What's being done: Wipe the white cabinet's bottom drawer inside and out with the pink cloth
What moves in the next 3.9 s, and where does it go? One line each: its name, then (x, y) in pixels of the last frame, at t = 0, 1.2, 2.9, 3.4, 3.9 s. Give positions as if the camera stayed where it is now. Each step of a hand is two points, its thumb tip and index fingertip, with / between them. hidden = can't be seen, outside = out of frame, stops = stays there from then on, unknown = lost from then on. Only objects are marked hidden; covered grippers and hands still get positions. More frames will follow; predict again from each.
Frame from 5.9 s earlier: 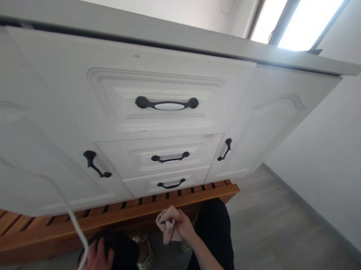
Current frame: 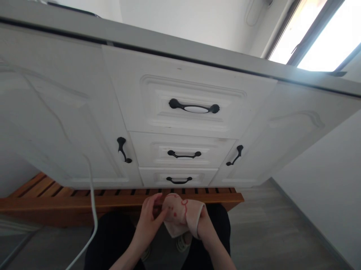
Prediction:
pink cloth with red pattern: (182, 215) (176, 219) hidden hidden (170, 218)
left hand: (168, 209)/(164, 197) (167, 206)/(166, 212) unknown

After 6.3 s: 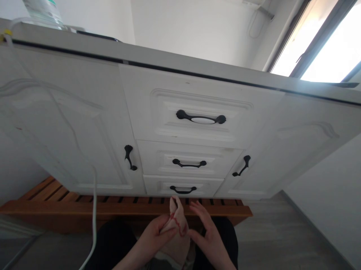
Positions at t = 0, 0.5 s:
left hand: (178, 230)/(178, 230) (176, 237)/(176, 231)
right hand: (187, 233)/(190, 208) (176, 257)/(172, 227)

